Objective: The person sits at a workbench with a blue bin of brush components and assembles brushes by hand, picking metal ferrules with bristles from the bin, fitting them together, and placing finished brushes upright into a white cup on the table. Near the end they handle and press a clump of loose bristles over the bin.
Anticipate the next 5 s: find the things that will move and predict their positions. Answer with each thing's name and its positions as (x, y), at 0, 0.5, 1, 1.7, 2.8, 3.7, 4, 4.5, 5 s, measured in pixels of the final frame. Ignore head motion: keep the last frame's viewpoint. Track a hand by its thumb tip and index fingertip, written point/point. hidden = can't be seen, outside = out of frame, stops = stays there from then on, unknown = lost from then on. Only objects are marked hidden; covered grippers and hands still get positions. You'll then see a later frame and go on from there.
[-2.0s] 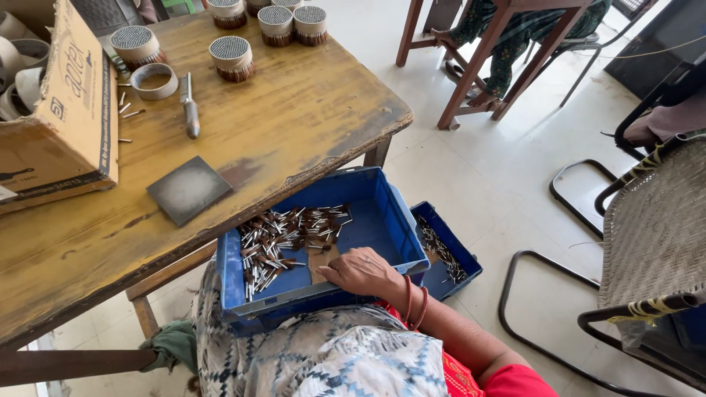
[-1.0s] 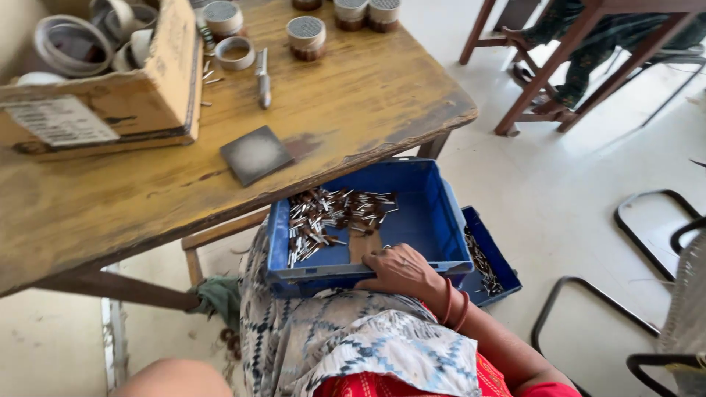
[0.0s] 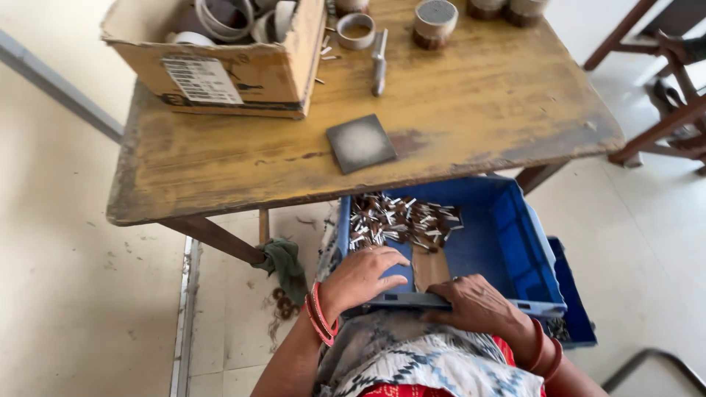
white tape-core ring cup: (284, 21) (284, 21) outside (420, 122) (428, 131) stops
large blue plastic bin: (447, 245) (439, 208) (439, 202) (438, 198) (454, 225) stops
left hand: (405, 277)/(403, 261) outside (302, 4)/outside (432, 145)/(410, 83) (477, 200)/(478, 189) (421, 204)/(393, 204) (408, 258)/(398, 209) (412, 209)/(411, 209) (436, 203)/(438, 202)
right hand: (432, 307)/(435, 293) (413, 265)/(400, 258) (410, 254)/(402, 245) (407, 258)/(400, 250) (468, 231)/(458, 226) (410, 242)/(407, 219) (412, 259)/(409, 201) (417, 212)/(423, 197) (442, 213)/(435, 199)

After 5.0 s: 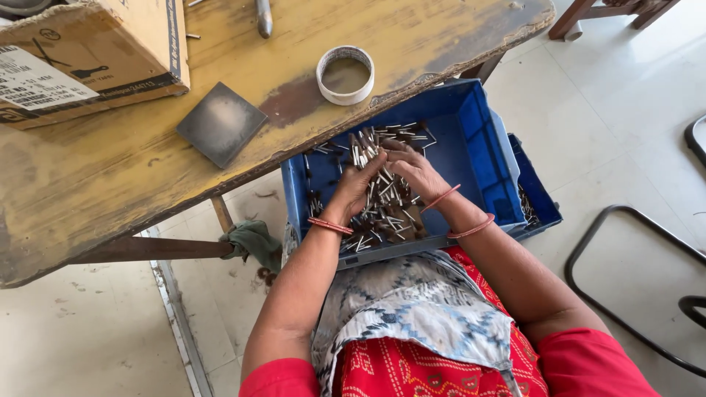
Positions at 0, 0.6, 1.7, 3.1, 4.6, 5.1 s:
left hand: (380, 156)/(384, 152) (388, 171)/(390, 165) (381, 164)/(377, 155) (373, 154)/(377, 149) (356, 140)/(370, 147) (385, 170)/(383, 155)
right hand: (390, 165)/(380, 150) (396, 152)/(393, 141) (378, 163)/(378, 141) (367, 193)/(362, 160) (379, 179)/(370, 165) (372, 198)/(374, 135)

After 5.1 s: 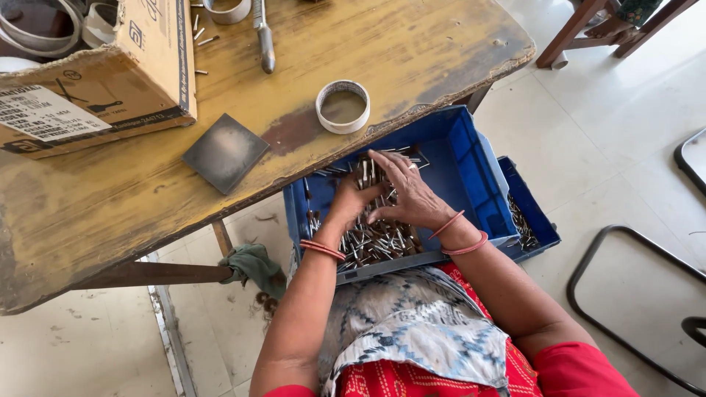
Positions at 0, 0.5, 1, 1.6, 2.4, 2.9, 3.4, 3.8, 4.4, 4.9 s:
bundle of brush heads with metal ferrules: (370, 176) (356, 184) (372, 181) (358, 175) (358, 185) (359, 178) (370, 194) (351, 180) (366, 192) (362, 174)
left hand: (382, 189)/(380, 175) (369, 170)/(373, 166) (389, 192)/(386, 179) (373, 169)/(378, 165) (358, 162)/(364, 165) (370, 170)/(374, 165) (390, 202)/(394, 182) (355, 171)/(355, 166) (387, 198)/(390, 186) (380, 185)/(377, 174)
right hand: (368, 214)/(371, 155) (378, 191)/(374, 178) (382, 188)/(373, 174) (378, 190)/(373, 178) (380, 206)/(355, 198) (366, 217)/(364, 192) (370, 219)/(357, 172) (374, 211)/(359, 205) (367, 220)/(356, 168) (371, 199)/(367, 173)

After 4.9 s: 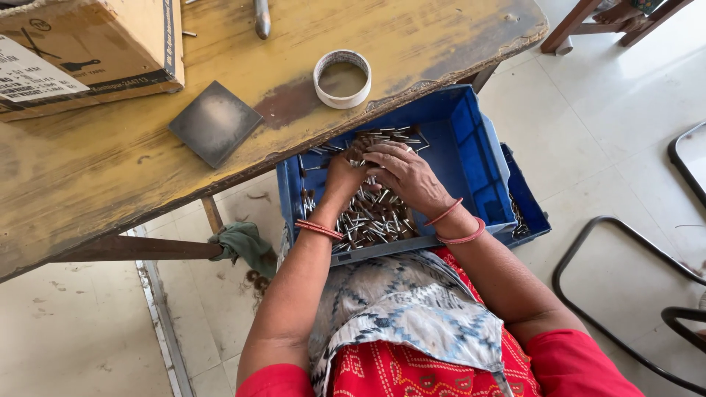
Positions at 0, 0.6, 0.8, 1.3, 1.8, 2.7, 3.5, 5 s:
bundle of brush heads with metal ferrules: (360, 153) (361, 150) (357, 156) (354, 160) (354, 160) (374, 172) (385, 156) (397, 168)
left hand: (378, 165)/(376, 153) (378, 162)/(378, 150) (378, 163)/(376, 155) (377, 176)/(376, 159) (373, 172)/(375, 155) (380, 164)/(384, 161) (404, 173)/(402, 160) (405, 183)/(401, 126)
right hand: (369, 180)/(366, 152) (380, 162)/(379, 146) (382, 164)/(381, 153) (349, 195)/(345, 133) (352, 176)/(343, 132) (380, 169)/(372, 152) (380, 179)/(380, 132) (401, 156)/(397, 155)

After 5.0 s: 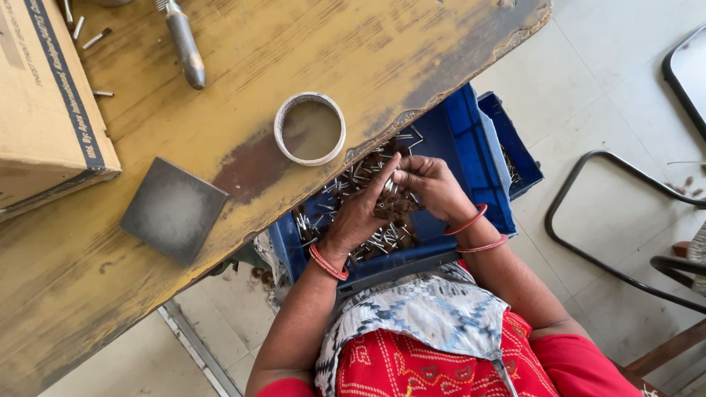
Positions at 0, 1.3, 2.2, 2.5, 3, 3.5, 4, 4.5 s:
bundle of brush heads with metal ferrules: (393, 196) (377, 187) (366, 179) (374, 186) (370, 197) (363, 193) (378, 188) (377, 185)
left hand: (403, 216)/(393, 155) (383, 186)/(378, 158) (381, 186)/(378, 170) (390, 191)/(391, 178) (394, 212)/(397, 187) (394, 207)/(390, 178) (386, 195)/(364, 152) (392, 200)/(362, 149)
right hand: (395, 178)/(391, 176) (370, 208)/(371, 195) (387, 192)/(383, 179) (408, 171)/(400, 173) (371, 231)/(356, 180) (370, 225)/(351, 183) (378, 196)/(375, 175) (387, 178)/(382, 170)

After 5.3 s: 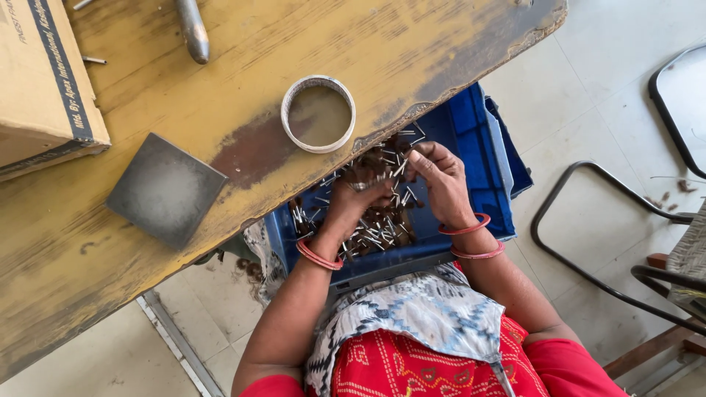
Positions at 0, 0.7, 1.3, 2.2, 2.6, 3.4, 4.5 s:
bundle of brush heads with metal ferrules: (373, 182) (390, 193) (364, 185) (408, 180) (319, 108) (313, 75) (313, 75)
bundle of brush heads with metal ferrules: hidden hidden hidden hidden hidden (360, 193) (356, 172)
left hand: (389, 186)/(387, 170) (399, 199)/(383, 142) (388, 198)/(389, 174) (410, 216)/(399, 157) (404, 204)/(406, 189) (333, 154)/(328, 148) (357, 193)/(342, 146)
right hand: (412, 158)/(408, 157) (385, 176)/(388, 173) (365, 216)/(358, 166) (399, 162)/(405, 164) (288, 108)/(299, 90) (377, 237)/(355, 233) (369, 192)/(356, 141)

